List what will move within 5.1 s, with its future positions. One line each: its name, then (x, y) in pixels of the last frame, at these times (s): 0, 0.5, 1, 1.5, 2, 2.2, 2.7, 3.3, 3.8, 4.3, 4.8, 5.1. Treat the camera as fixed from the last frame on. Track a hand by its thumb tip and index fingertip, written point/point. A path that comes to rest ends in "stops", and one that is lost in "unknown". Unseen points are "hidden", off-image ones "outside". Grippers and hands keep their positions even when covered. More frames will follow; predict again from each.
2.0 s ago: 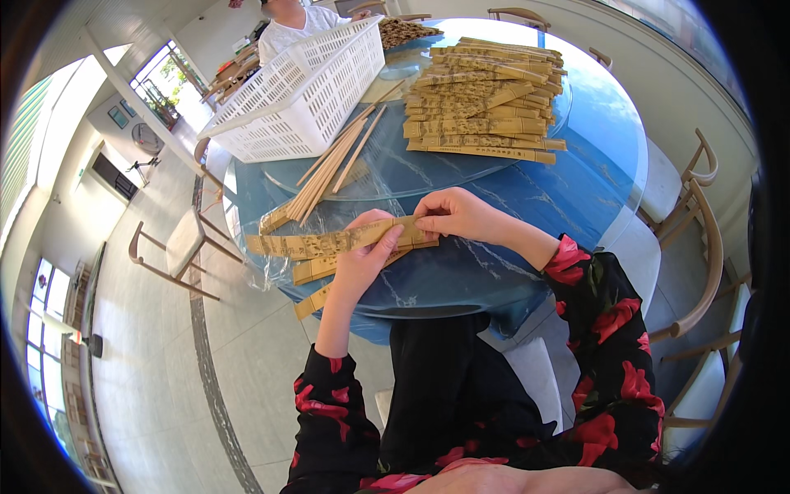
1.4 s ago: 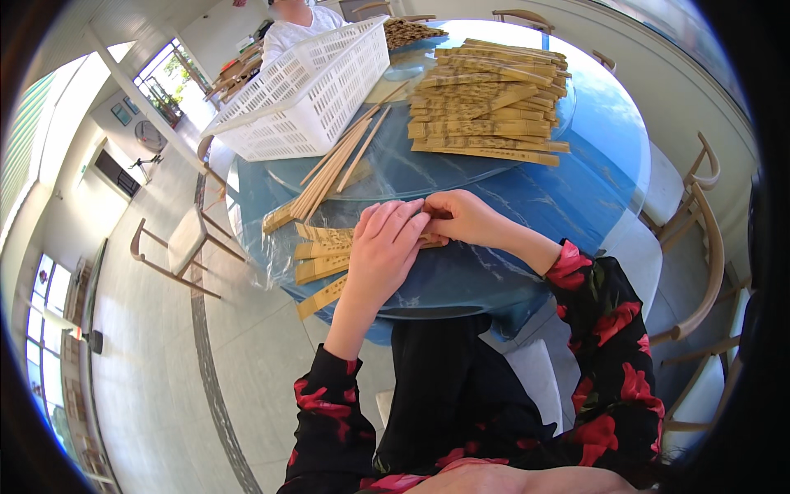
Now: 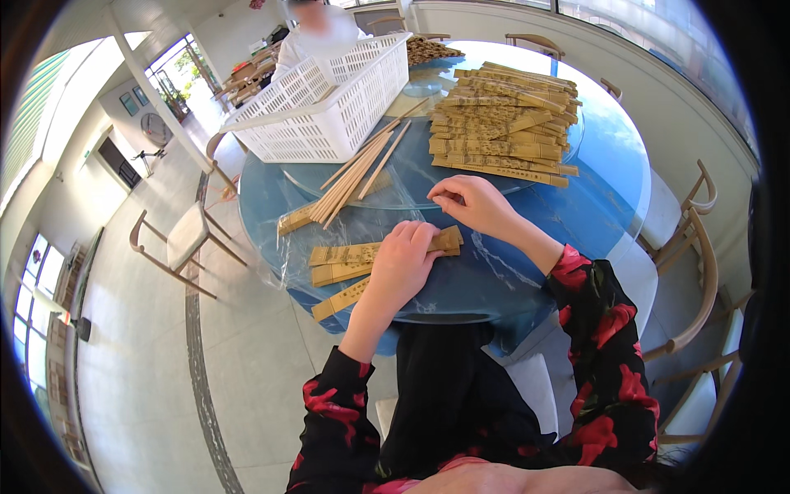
printed tan paper chopstick sleeve: (383, 251) (387, 247) (360, 250) (350, 259) (341, 267) (341, 262) (337, 255) (339, 251) (361, 249) (364, 247) (356, 243) (375, 243)
wooden chopstick: (385, 159) (390, 154) (476, 157) (482, 170) (453, 187) (455, 189) (451, 191) (451, 189) (427, 220) (415, 230) (409, 223) hidden
left hand: (436, 252)/(432, 233) (439, 251)/(434, 235) (415, 234)/(403, 217) unknown
right hand: (435, 202)/(430, 199) (378, 184)/(375, 179) (534, 129)/(529, 131) (531, 133)/(524, 134) (500, 147)/(494, 152) (494, 153)/(491, 159) (486, 157)/(484, 162) (487, 158)/(485, 164) (439, 211)/(436, 215) (434, 216)/(420, 219) (449, 211)/(429, 213) (435, 233)/(416, 233)

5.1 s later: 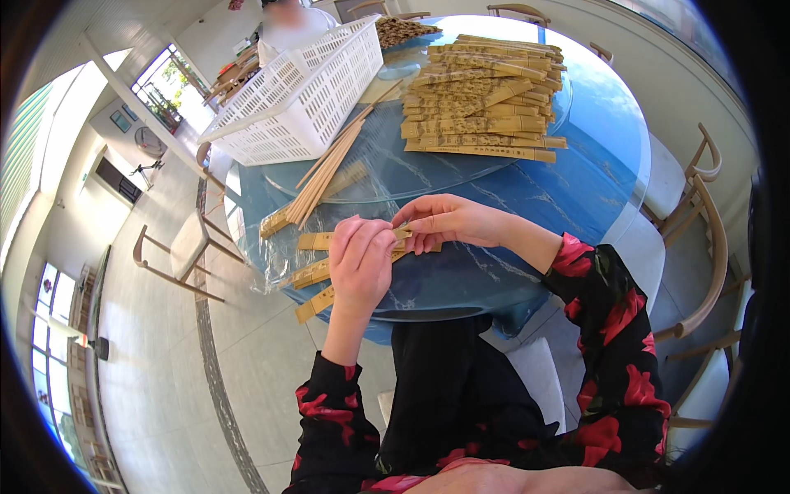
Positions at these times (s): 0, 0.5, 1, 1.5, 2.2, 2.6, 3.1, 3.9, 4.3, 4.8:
printed tan paper chopstick sleeve: (349, 240) (365, 236) (366, 243) (375, 239) (380, 238) (376, 242) (360, 237) (340, 238) (356, 242) (345, 238)
wooden chopstick: hidden hidden hidden hidden hidden (342, 161) (453, 165) (475, 159) (456, 189) (424, 191)
left hand: (390, 237)/(389, 234) (398, 232)/(382, 216) (405, 236)/(391, 222) (425, 227)/(410, 216) (436, 226)/(421, 209) (430, 229)/(417, 209) (395, 228)/(386, 211) (369, 223)/(357, 211) (393, 231)/(384, 213) (380, 226)/(368, 212)
right hand: (411, 224)/(393, 225) (423, 210)/(412, 209) (425, 210)/(423, 210) (449, 164)/(447, 172) (346, 184)/(346, 184) (343, 183)/(336, 180) (432, 186)/(414, 179) (447, 179)/(437, 177) (430, 210)/(413, 198) (465, 161)/(466, 158)

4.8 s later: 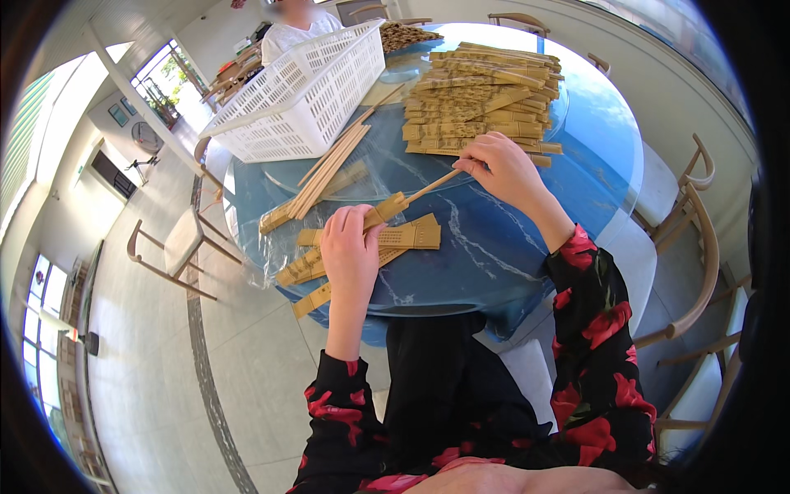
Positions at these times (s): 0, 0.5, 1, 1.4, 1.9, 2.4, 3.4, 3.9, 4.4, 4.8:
printed tan paper chopstick sleeve: (343, 237) (349, 238) (351, 243) (354, 240) (359, 241) (363, 243) (438, 128) (460, 116) hidden hidden
wooden chopstick: (422, 193) (408, 208) (419, 213) (418, 210) hidden hidden hidden hidden hidden hidden
left hand: (378, 225)/(368, 212) (386, 229)/(379, 212) (391, 233)/(386, 213) (389, 229)/(388, 204) (397, 234)/(394, 212) (400, 236)/(402, 219) (398, 232)/(404, 202) (390, 227)/(392, 221) (292, 214)/(291, 210) (293, 209)/(291, 214)
right hand: (463, 165)/(464, 162) (429, 199)/(427, 182) (425, 199)/(427, 184) (433, 186)/(408, 196) (419, 215)/(401, 215) (422, 222)/(407, 218) (508, 108)/(499, 120) (485, 123)/(496, 92) (457, 150)/(451, 132) (457, 155)/(450, 142)

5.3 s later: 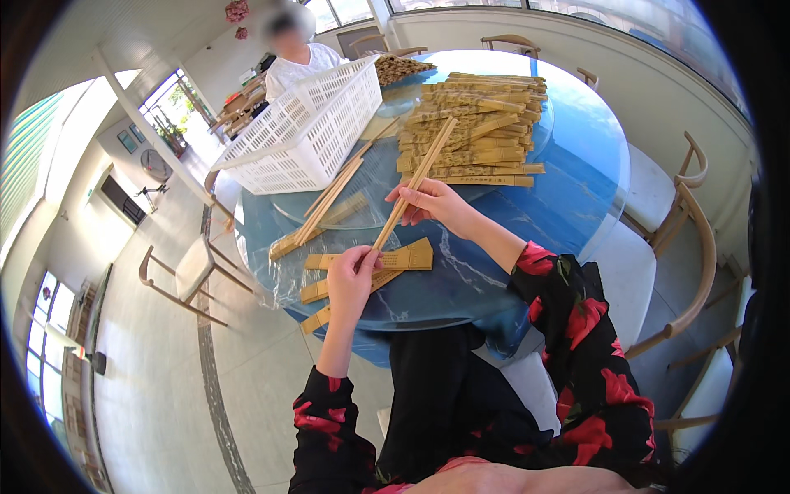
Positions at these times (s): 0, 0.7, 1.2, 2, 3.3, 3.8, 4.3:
wooden chopstick: (412, 183) (400, 174) (407, 232) (389, 217) (382, 235) (385, 233) (393, 227)
wooden chopstick: (417, 184) (364, 251) (379, 247) (379, 247) hidden hidden hidden
printed tan paper chopstick sleeve: (369, 261) (369, 261) (368, 261) (362, 255) (366, 254) (365, 258) (361, 242)
left hand: (370, 252)/(373, 253) (300, 269)/(301, 265) (372, 268)/(372, 254) (359, 260)/(360, 253) (385, 251)/(385, 249) (392, 251)/(395, 256) (393, 256)/(385, 234)
right hand: (400, 187)/(386, 198) (412, 189)/(413, 197) (409, 240)/(411, 237) (406, 225)/(409, 217) (406, 250)/(407, 258) (408, 248)/(411, 247) (410, 244)/(418, 239)

